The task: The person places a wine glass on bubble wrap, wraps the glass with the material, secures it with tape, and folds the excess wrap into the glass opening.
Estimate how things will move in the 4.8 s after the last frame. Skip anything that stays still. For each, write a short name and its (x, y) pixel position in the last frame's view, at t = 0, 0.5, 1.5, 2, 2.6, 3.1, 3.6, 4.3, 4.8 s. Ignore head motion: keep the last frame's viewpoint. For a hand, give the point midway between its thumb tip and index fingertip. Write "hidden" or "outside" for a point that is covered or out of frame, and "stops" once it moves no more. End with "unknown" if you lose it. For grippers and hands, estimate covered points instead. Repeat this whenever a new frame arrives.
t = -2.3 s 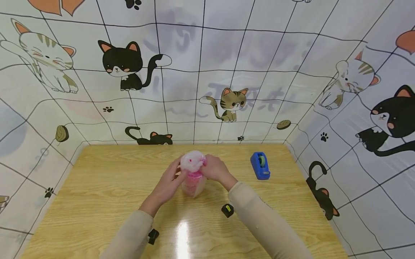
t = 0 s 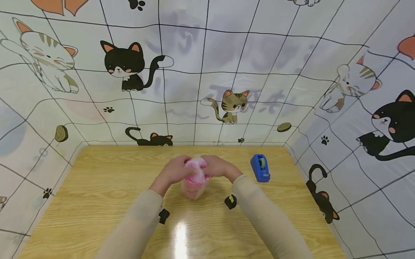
left hand: (196, 166) (193, 168) (193, 168) (196, 165) (194, 184) (191, 183) (190, 182) stops
right hand: (199, 169) (201, 165) (200, 183) (204, 186) (202, 186) (204, 179) (196, 181) (199, 175) (199, 178)

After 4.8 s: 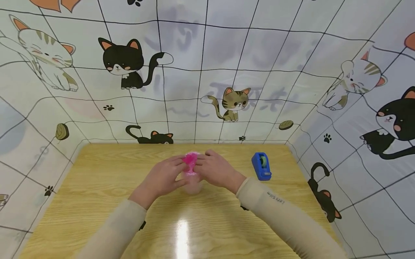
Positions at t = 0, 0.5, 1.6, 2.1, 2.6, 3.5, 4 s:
pink glass in bubble wrap: (192, 173) (193, 174) (197, 176) (200, 176) (203, 175) stops
left hand: (191, 177) (194, 177) (196, 182) (199, 177) (205, 176) (204, 174) (203, 172)
right hand: (200, 176) (201, 176) (201, 179) (207, 177) (210, 178) (206, 173) (207, 169)

